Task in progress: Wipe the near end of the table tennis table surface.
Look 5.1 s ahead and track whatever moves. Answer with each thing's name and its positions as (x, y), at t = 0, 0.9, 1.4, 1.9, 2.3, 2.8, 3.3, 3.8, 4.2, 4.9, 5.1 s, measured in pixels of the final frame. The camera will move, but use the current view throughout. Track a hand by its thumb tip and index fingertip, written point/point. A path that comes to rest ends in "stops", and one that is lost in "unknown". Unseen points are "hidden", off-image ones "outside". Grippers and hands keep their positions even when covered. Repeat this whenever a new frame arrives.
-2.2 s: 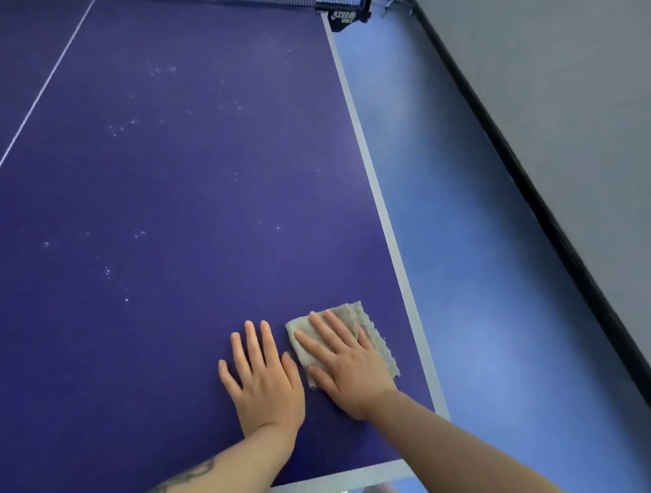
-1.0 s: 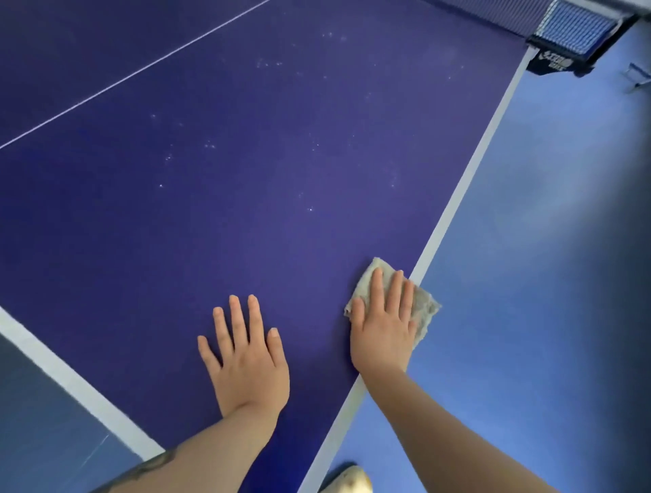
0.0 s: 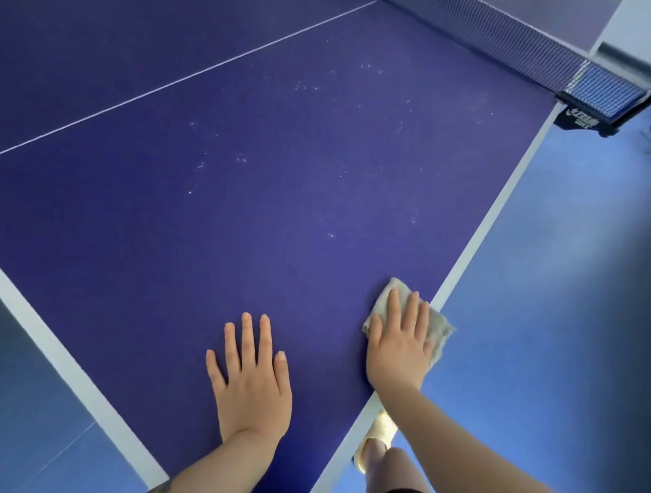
gray cleaning cloth: (407, 323) (356, 229) (402, 229) (434, 229) (392, 223) (396, 219) (396, 236) (377, 230) (376, 232) (319, 197) (363, 176)
left hand: (276, 354)/(259, 324) (287, 288)/(259, 268) (290, 288)/(260, 267) (346, 235)/(323, 214) (344, 236)/(322, 216) (342, 238)/(320, 219) (346, 238)/(322, 219) (338, 231)/(321, 222) (276, 218)/(253, 201) (271, 221)/(250, 205) (261, 229)/(241, 209)
right hand: (379, 316)/(396, 290) (331, 230)/(329, 204) (376, 225)/(375, 201) (411, 229)/(408, 206) (373, 233)/(359, 212) (379, 227)/(363, 205) (375, 247)/(361, 224) (355, 242)/(342, 219) (351, 235)/(346, 215) (299, 207)/(287, 184) (339, 176)/(340, 154)

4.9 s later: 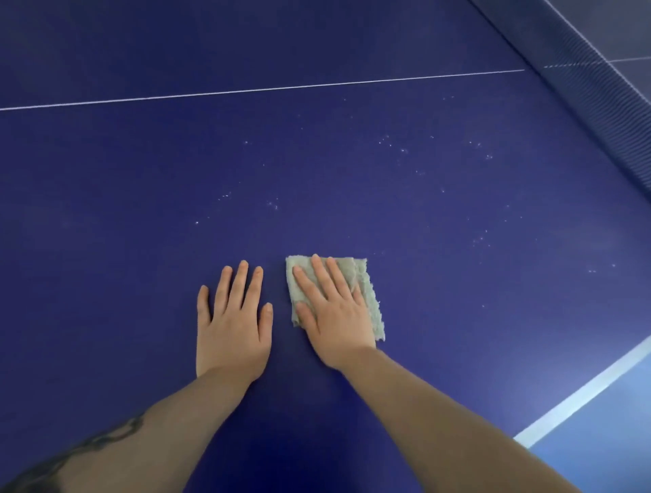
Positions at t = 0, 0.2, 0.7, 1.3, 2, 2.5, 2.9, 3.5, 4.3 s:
gray cleaning cloth: (334, 296) (402, 288) (290, 247) (282, 212) (208, 204) (297, 192) (344, 207) (439, 318) (467, 376)
left hand: (262, 301)/(251, 268) (246, 306)/(236, 270) (145, 276)/(113, 244) (153, 282)/(131, 262) (131, 206)/(115, 180) (140, 214)/(129, 192) (209, 240)/(195, 218) (263, 318)/(251, 284) (399, 349)/(373, 318)
right hand: (303, 298)/(304, 262) (373, 276)/(387, 248) (261, 250)/(261, 217) (251, 209)/(258, 179) (173, 211)/(168, 179) (267, 181)/(280, 157) (317, 194)/(332, 172) (413, 300)/(430, 274) (434, 373)/(433, 337)

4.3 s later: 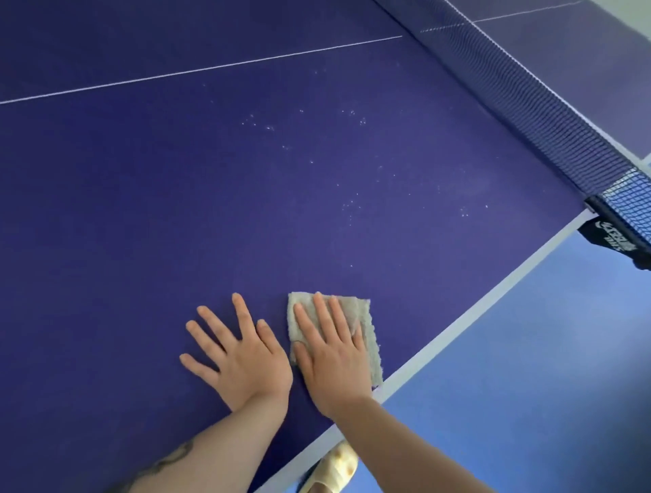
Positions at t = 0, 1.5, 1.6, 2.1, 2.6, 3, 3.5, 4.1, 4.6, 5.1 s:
gray cleaning cloth: (334, 336) (404, 321) (377, 301) (338, 268) (342, 257) (335, 257) (332, 221) (398, 239) (473, 256) (493, 253)
left hand: (257, 324)/(228, 298) (329, 304)/(304, 277) (326, 305)/(306, 277) (270, 251)/(252, 225) (269, 248)/(252, 225) (228, 240)/(207, 213) (225, 236)/(205, 213) (342, 240)/(329, 213) (429, 250)/(414, 232) (456, 228)/(445, 203)
right hand: (299, 340)/(301, 305) (377, 324)/(375, 293) (347, 308)/(336, 277) (311, 279)/(298, 252) (314, 265)/(308, 241) (309, 260)/(302, 239) (305, 217)/(305, 193) (371, 239)/(368, 214) (447, 249)/(447, 227) (471, 253)/(466, 231)

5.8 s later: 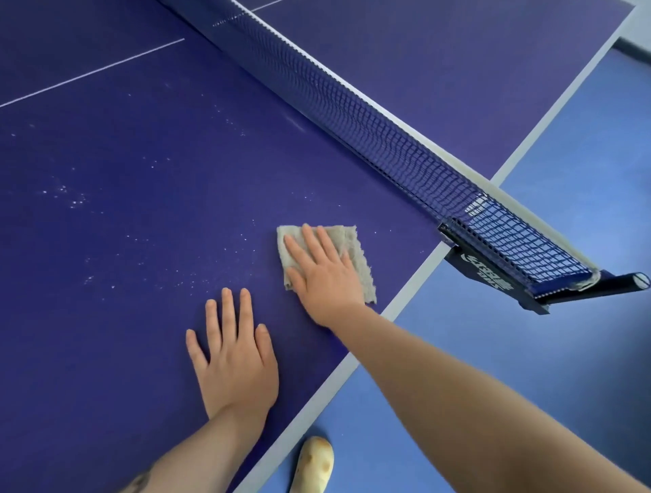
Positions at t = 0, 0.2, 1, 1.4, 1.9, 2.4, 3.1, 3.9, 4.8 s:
gray cleaning cloth: (324, 263) (390, 244) (307, 332) (253, 269) (151, 295) (69, 312) (42, 317) outside outside
left hand: (255, 329)/(237, 295) (254, 330)/(236, 297) (70, 380)/(27, 359) (71, 380)/(28, 357) (65, 382)/(34, 355) outside outside outside outside
right hand: (293, 265)/(292, 232) (360, 236)/(370, 211) (267, 340)/(267, 302) (218, 277)/(217, 241) (121, 316)/(103, 281) (30, 337)/(28, 298) outside/(6, 300) outside outside

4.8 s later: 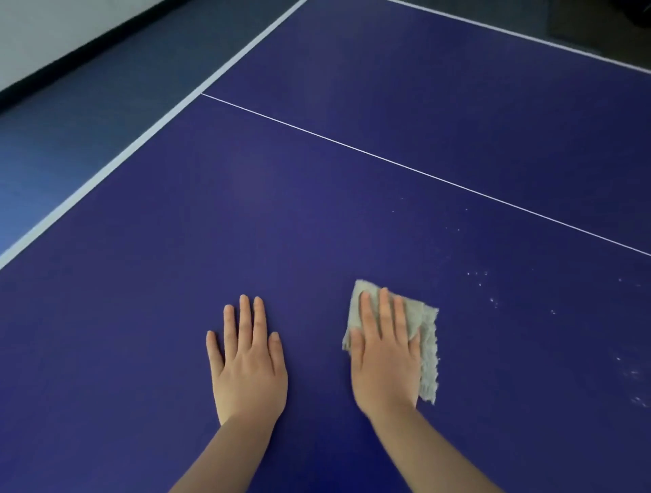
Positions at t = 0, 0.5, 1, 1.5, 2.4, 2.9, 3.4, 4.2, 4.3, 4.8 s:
gray cleaning cloth: (392, 336) (475, 346) (478, 321) (460, 282) (422, 202) (432, 186) (496, 238) (581, 378) (579, 368) outside
left hand: (269, 335)/(250, 302) (387, 300)/(378, 268) (381, 242)/(375, 210) (356, 211)/(339, 182) (322, 185)/(309, 158) (319, 186)/(308, 160) (397, 234)/(391, 203) (489, 324)/(484, 285) (513, 348)/(508, 306) (571, 454)/(573, 408)
right hand: (358, 324)/(365, 292) (439, 331)/(444, 300) (444, 310)/(447, 279) (425, 278)/(432, 246) (400, 191)/(410, 169) (410, 175)/(417, 156) (472, 224)/(480, 203) (550, 353)/(565, 323) (550, 346)/(563, 318) (605, 487)/(616, 443)

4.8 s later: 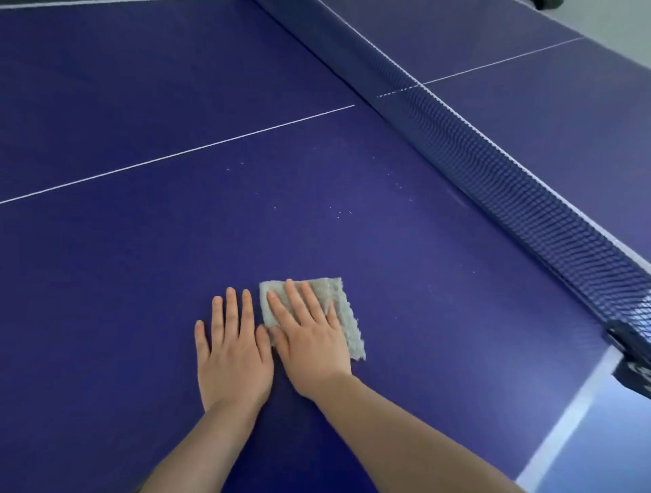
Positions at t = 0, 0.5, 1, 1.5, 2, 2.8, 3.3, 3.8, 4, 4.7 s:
gray cleaning cloth: (310, 317) (445, 360) (621, 423) (523, 411) (650, 430) (511, 334) (479, 279) (457, 282) (432, 312) (341, 227)
left hand: (252, 324)/(238, 292) (378, 358)/(360, 324) (501, 437)/(471, 398) (458, 419)/(438, 379) (473, 388)/(454, 349) (374, 303)/(363, 270) (369, 302)/(360, 271) (363, 296)/(339, 265) (304, 269)/(282, 242) (288, 263)/(260, 242)
right hand: (274, 324)/(273, 287) (412, 358)/(408, 319) (605, 444)/(607, 403) (499, 427)/(487, 382) (649, 445)/(630, 422) (478, 332)/(477, 299) (453, 275)/(458, 250) (428, 281)/(430, 253) (400, 318)/(398, 286) (324, 238)/(312, 215)

